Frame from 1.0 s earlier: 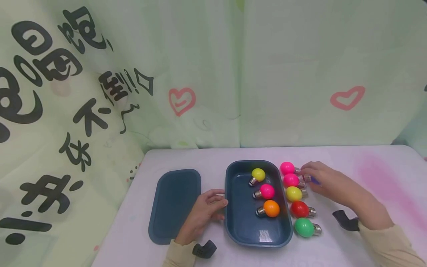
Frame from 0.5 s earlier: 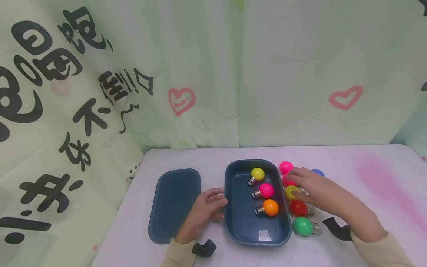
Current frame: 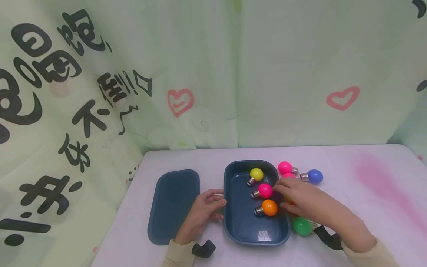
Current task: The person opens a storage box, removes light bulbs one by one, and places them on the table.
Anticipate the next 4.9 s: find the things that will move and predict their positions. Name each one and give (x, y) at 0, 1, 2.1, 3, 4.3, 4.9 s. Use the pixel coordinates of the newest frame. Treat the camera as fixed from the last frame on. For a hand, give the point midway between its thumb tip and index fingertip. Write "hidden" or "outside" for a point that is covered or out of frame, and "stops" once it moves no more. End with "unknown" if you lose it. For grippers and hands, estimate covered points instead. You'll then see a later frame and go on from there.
orange light bulb: (268, 208) (267, 208) (266, 208) (273, 196) (298, 187) (307, 184)
right hand: (281, 200) (271, 210) (268, 211) (276, 202) (300, 193) (309, 189)

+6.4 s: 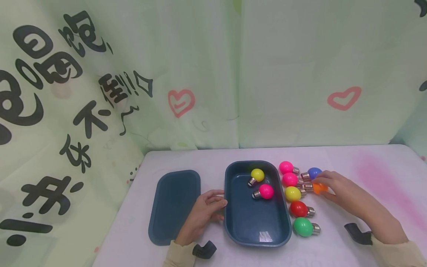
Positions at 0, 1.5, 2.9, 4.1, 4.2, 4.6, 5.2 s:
pink light bulb: (265, 192) (265, 192) (265, 193) (263, 193) (263, 193) (267, 189) (274, 186)
right hand: (318, 192) (295, 186) (269, 192) (267, 194) (266, 194) (270, 192) (279, 191)

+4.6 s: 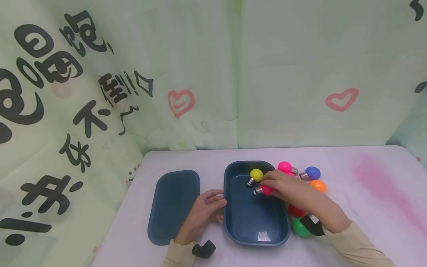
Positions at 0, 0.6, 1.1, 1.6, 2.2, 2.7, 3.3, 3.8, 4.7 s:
pink light bulb: (266, 189) (273, 186) (283, 185) (293, 186) (305, 189) (313, 191) (319, 196) (320, 199) (321, 201)
right hand: (269, 192) (278, 190) (287, 191) (297, 191) (308, 193) (316, 196) (321, 202) (323, 204) (322, 205)

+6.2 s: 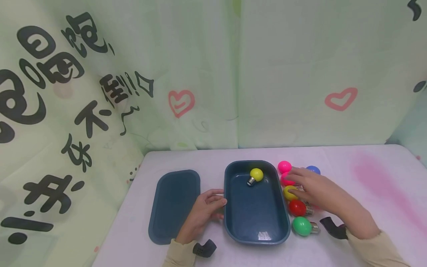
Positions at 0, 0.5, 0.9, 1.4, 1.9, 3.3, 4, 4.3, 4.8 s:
yellow light bulb: (256, 175) (256, 175) (256, 175) (256, 176) (256, 176) (257, 176) (265, 176) (271, 177) (285, 183)
right hand: (290, 189) (278, 185) (272, 181) (263, 177) (262, 177) (262, 179) (270, 179) (277, 181) (290, 186)

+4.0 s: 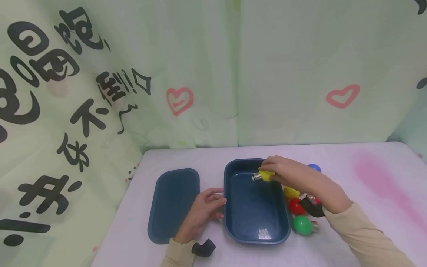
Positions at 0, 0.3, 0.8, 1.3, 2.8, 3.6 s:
yellow light bulb: (265, 175) (271, 176) (286, 182) (304, 190) (331, 211) (330, 217)
right hand: (270, 177) (278, 179) (291, 185) (307, 193) (333, 215) (332, 220)

